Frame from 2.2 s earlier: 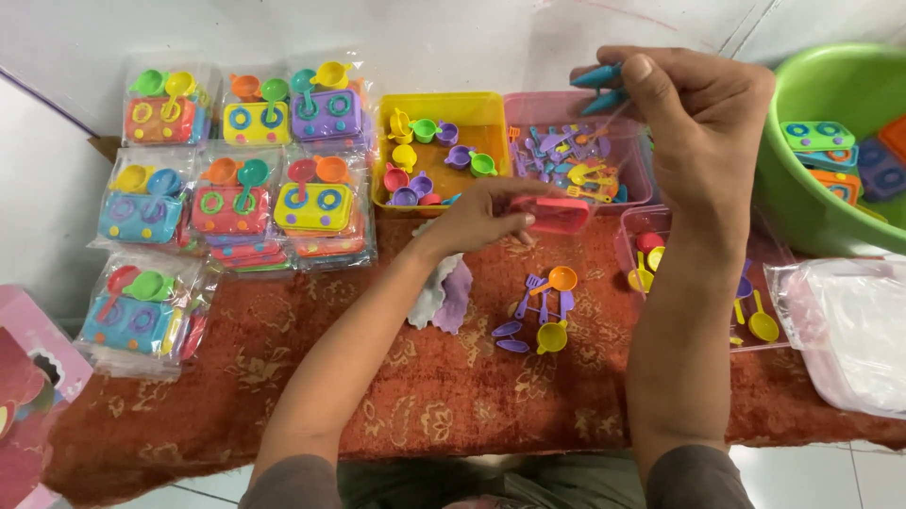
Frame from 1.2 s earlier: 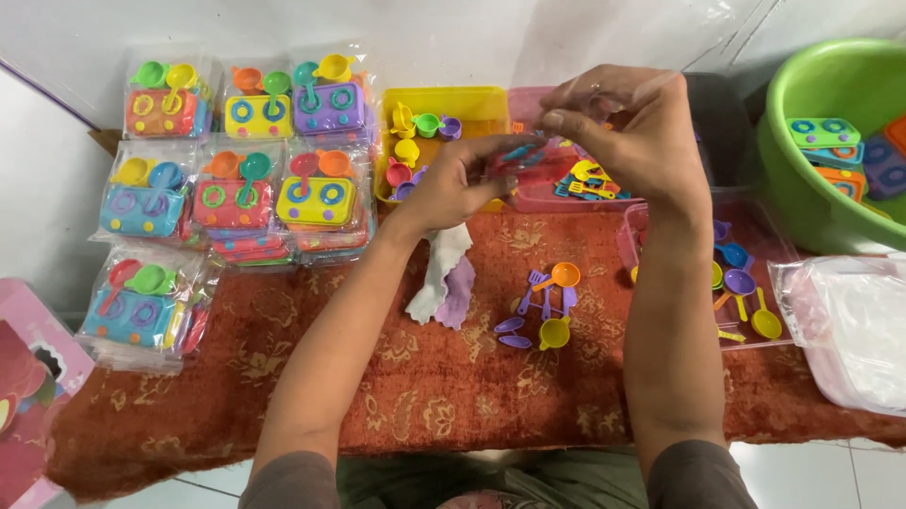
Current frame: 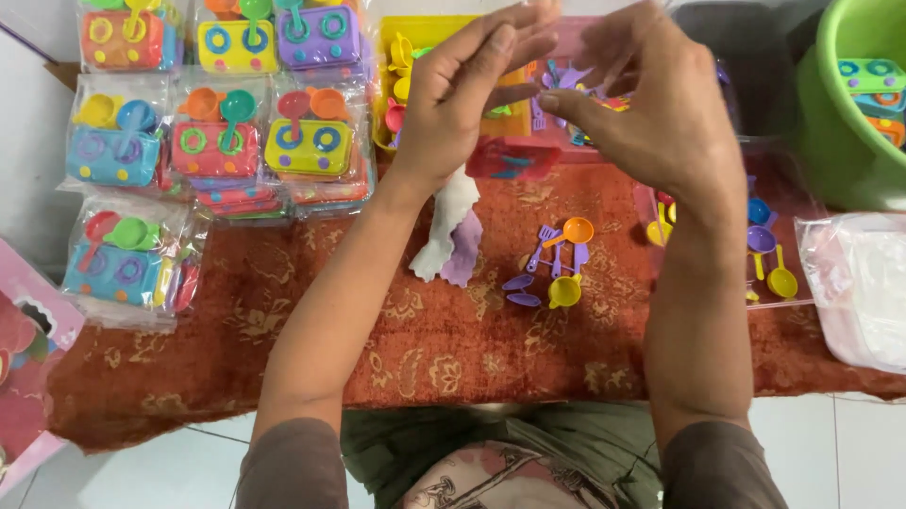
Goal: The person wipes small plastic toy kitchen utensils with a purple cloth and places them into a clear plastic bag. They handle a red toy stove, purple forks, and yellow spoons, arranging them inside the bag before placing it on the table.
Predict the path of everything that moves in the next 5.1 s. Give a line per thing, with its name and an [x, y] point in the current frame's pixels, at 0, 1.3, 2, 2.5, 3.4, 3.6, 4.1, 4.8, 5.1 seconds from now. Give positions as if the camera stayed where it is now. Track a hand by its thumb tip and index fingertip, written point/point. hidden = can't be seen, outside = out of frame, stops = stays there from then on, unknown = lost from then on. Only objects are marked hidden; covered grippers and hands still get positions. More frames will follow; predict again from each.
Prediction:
clear plastic bag: [538, 78] [558, 37] [630, 98] [586, 56] [636, 69] [628, 65] [606, 37] [592, 14] [601, 15]
red toy stove: [512, 160] [486, 162] [514, 184] [539, 197] [588, 152] [583, 144] [576, 122] [580, 123] [592, 115]
pair of small teal toy utensils: [511, 167] [486, 171] [517, 190] [539, 204] [572, 157] [571, 150] [562, 130] [566, 133] [582, 124]
pair of small purple oval toy pieces: [521, 290] [581, 100] [702, 41] [625, 31] [645, 8] [566, 97] [551, 89] [546, 87] [569, 75]
left hand: [508, 43]/[538, 8] [509, 50]/[538, 24] [564, 119]/[598, 98] [539, 75]/[579, 37] [555, 155]/[588, 115] [552, 147]/[579, 104] [541, 135]/[568, 95] [550, 123]/[558, 90] [541, 112]/[572, 90]
right hand: [549, 107]/[587, 64] [616, 128]/[614, 92] [723, 54]/outside outside outside [677, 3]/outside [589, 77]/[595, 41] [577, 71]/[590, 23] [602, 44]/[608, 9]

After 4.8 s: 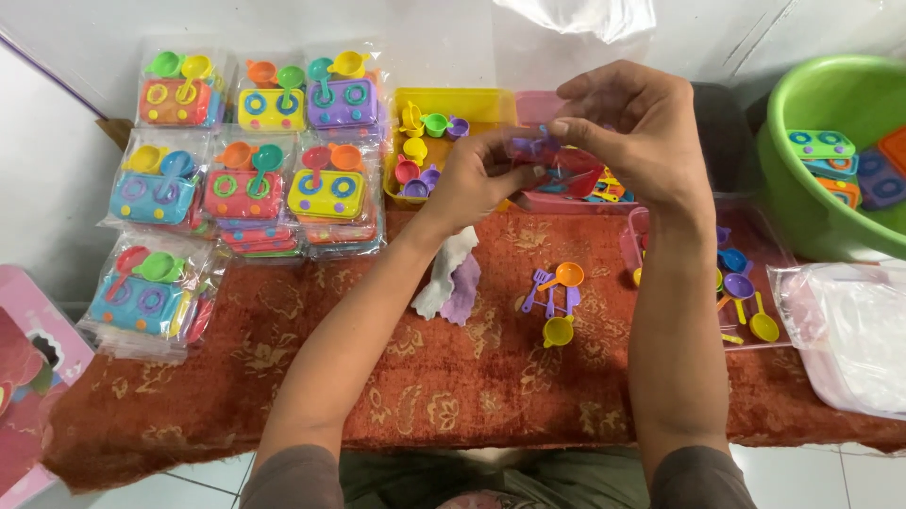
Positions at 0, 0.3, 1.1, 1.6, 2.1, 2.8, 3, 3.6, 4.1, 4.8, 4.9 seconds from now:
clear plastic bag: [569, 92] [576, 93] [570, 104] [579, 112] [578, 101] [538, 163] [490, 161] [504, 185] [535, 185] [537, 173] [540, 168]
red toy stove: [563, 174] [572, 168] [564, 164] [572, 183] [571, 164] [520, 243] [481, 209] [487, 246] [497, 266] [502, 250] [503, 249]
pair of small teal toy utensils: [552, 182] [565, 175] [568, 183] [570, 189] [569, 170] [518, 255] [478, 213] [490, 252] [497, 271] [502, 256] [503, 255]
pair of small purple oval toy pieces: [535, 146] [553, 136] [549, 135] [558, 142] [555, 140] [511, 232] [477, 207] [485, 242] [491, 262] [496, 246] [499, 248]
bunch of purple toy cutlery: [551, 293] [551, 293] [551, 293] [551, 293] [551, 293] [551, 293] [551, 293] [532, 291] [530, 293] [572, 160] [574, 133]
left hand: [539, 175]/[545, 149] [531, 164]/[556, 148] [524, 151]/[537, 126] [531, 157]/[542, 126] [531, 157]/[547, 122] [515, 131]/[541, 118] [495, 121]/[511, 101] [510, 149]/[524, 113] [516, 154]/[537, 132] [536, 165]/[545, 122] [537, 167]/[547, 127]
right hand: [559, 133]/[567, 98] [578, 114]/[581, 89] [571, 118]/[572, 103] [578, 112]/[581, 100] [582, 113]/[584, 97] [528, 192]/[544, 155] [576, 253]/[579, 249] [548, 328]/[530, 307] [554, 322]/[532, 308] [593, 191]/[612, 175] [606, 142]/[645, 131]

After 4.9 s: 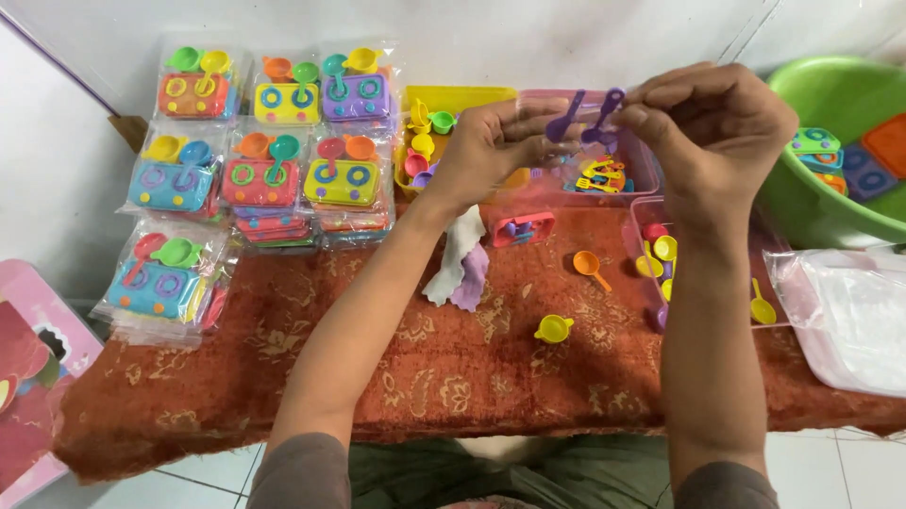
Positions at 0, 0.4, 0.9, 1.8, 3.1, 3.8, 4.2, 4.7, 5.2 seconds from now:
clear plastic bag: [559, 148] [554, 145] [552, 145] [592, 114] [593, 122] [596, 116] [598, 107] [593, 121] [589, 117]
red toy stove: [522, 229] [525, 229] [528, 225] [546, 203] [565, 210] [566, 204] stops
pair of small teal toy utensils: [522, 235] [525, 234] [529, 233] [541, 217] [558, 219] [561, 212] stops
pair of small purple oval toy pieces: [518, 228] [519, 228] [523, 222] hidden [553, 201] [554, 197] [554, 195] [554, 194] hidden
bunch of purple toy cutlery: [587, 120] [566, 107] [558, 127] [625, 73] [580, 119] [577, 133] [576, 138] stops
left hand: [555, 150]/[564, 113] [554, 152]/[566, 114] [549, 148]/[562, 108] [550, 212]/[573, 171] [565, 163]/[583, 138] [569, 171]/[583, 162] [565, 183]/[578, 161] [565, 171]/[575, 160] [565, 191]/[572, 168]
right hand: [623, 120]/[660, 108] [596, 100]/[619, 81] [579, 114]/[595, 99] [636, 60]/[654, 48] [596, 107]/[603, 93] [592, 85]/[609, 80] [601, 80]/[620, 81] [595, 96]/[603, 88] [595, 84]/[618, 98]

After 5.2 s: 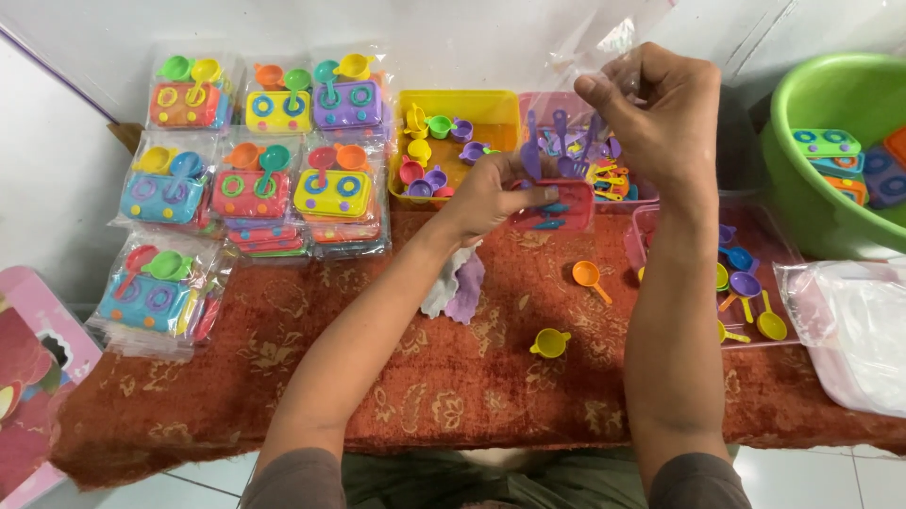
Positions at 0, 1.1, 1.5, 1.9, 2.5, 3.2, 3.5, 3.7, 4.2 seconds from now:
clear plastic bag: [578, 120] [557, 112] [562, 109] [550, 110] [524, 112] [504, 146] [594, 203] [597, 195] [559, 173]
red toy stove: [552, 206] [545, 180] [551, 177] [536, 178] [524, 177] [506, 227] [519, 266] [515, 281] [535, 244]
pair of small teal toy utensils: [551, 216] [546, 187] [551, 188] [542, 183] [529, 175] hidden hidden hidden hidden
bunch of purple toy cutlery: [562, 144] [546, 133] [554, 137] [533, 157] [521, 157] [508, 206] [530, 245] [527, 269] hidden
yellow toy pot: [551, 342] [551, 342] [551, 342] [551, 342] [551, 342] [573, 323] [565, 266] [551, 243] [566, 170]
left hand: [553, 198]/[561, 174] [523, 172]/[539, 148] [537, 175]/[556, 144] [542, 175]/[554, 139] [511, 129]/[534, 111] [492, 179]/[510, 164] [526, 258]/[528, 218] [553, 305]/[495, 225] [523, 191]/[532, 189]
right hand: [583, 85]/[607, 100] [587, 88]/[588, 80] [585, 104]/[594, 69] [584, 103]/[588, 87] [599, 159]/[610, 131] [561, 343]/[569, 330] [514, 291]/[558, 263] [541, 245]/[548, 247] [570, 187]/[572, 177]

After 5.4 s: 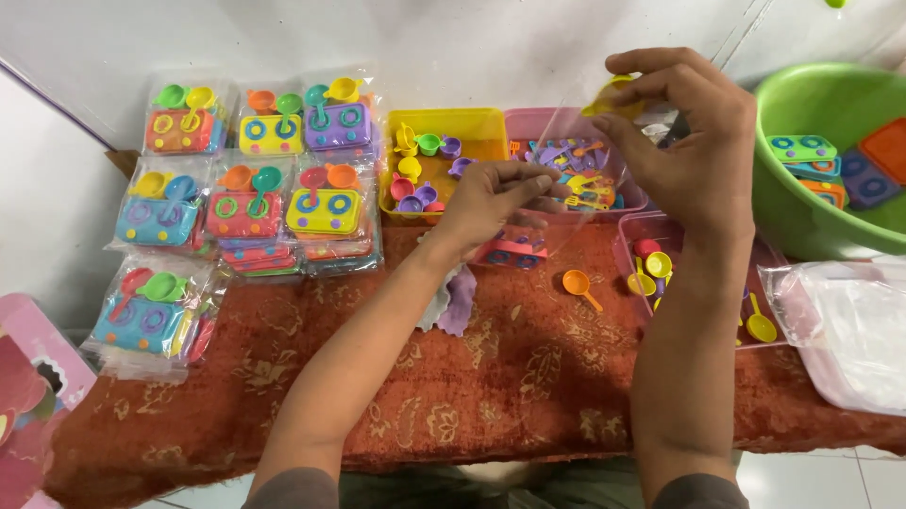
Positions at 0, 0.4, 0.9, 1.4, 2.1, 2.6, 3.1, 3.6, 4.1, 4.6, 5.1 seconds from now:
clear plastic bag: [559, 170] [568, 178] [553, 176] [567, 136] [549, 130] [518, 122] [542, 90] [611, 152] [602, 173] [570, 123] [550, 120]
red toy stove: [510, 252] [520, 252] [515, 250] [533, 225] [522, 197] [500, 200] [498, 213] [522, 242] [534, 260] [525, 234] [524, 200]
yellow toy pot: [616, 100] [575, 159] [576, 182] [554, 175] [544, 169] [523, 163] [526, 182] [552, 229] [567, 246] [554, 212] [550, 178]
orange toy frying pan: [576, 283] [576, 283] [576, 283] [576, 283] [576, 283] [592, 226] [624, 115] [731, 81] [642, 126] [527, 194] [526, 158]
left hand: [545, 182]/[557, 175] [544, 187]/[558, 171] [540, 207]/[550, 162] [534, 234]/[550, 193] [521, 194]/[533, 155] [504, 165]/[510, 148] [507, 194]/[520, 174] [535, 233]/[546, 219] [547, 249]/[560, 237] [533, 215]/[543, 200] [519, 183]/[532, 172]
right hand: [600, 124]/[617, 98] [592, 130]/[595, 106] [587, 153]/[589, 132] [577, 150]/[609, 65] [578, 149]/[584, 126] [570, 304]/[558, 288] [633, 150]/[647, 94] [739, 97]/[768, 61] [663, 105]/[660, 72] [611, 174]/[636, 86] [539, 160]/[537, 124]

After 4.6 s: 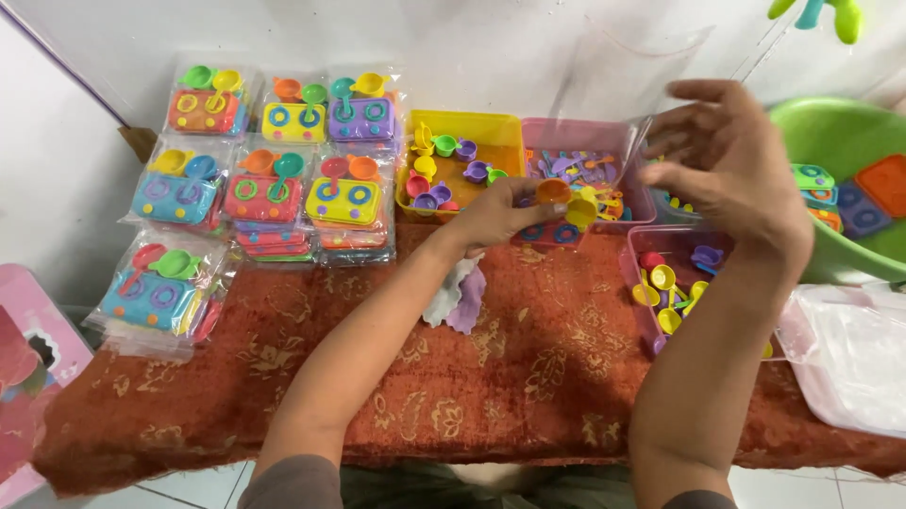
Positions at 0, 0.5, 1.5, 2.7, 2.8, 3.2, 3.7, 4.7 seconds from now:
clear plastic bag: [602, 127] [586, 122] [580, 113] [583, 132] [583, 129] [561, 177] [515, 225] [379, 239]
red toy stove: [549, 232] [553, 198] [560, 182] [569, 193] [568, 187] [536, 244] [501, 290] [389, 301]
yellow toy pot: [580, 212] [581, 178] [597, 143] [594, 163] [594, 155] [567, 223] [525, 268] [410, 278]
orange toy frying pan: [553, 194] [559, 157] [567, 135] [558, 156] [556, 152] [528, 219] [479, 272] [349, 306]
left hand: [560, 213]/[568, 201] [550, 181]/[562, 172] [540, 167]/[548, 152] [538, 174]/[550, 146] [536, 170]/[550, 139] [522, 174]/[537, 158] [460, 204]/[463, 181] [343, 257]/[321, 229]
right hand: [646, 176]/[674, 94] [573, 159]/[575, 125] [564, 144]/[563, 134] [591, 139]/[587, 98] [605, 123]/[605, 99] [624, 173]/[631, 168] [566, 224]/[600, 213] [440, 253]/[434, 245]

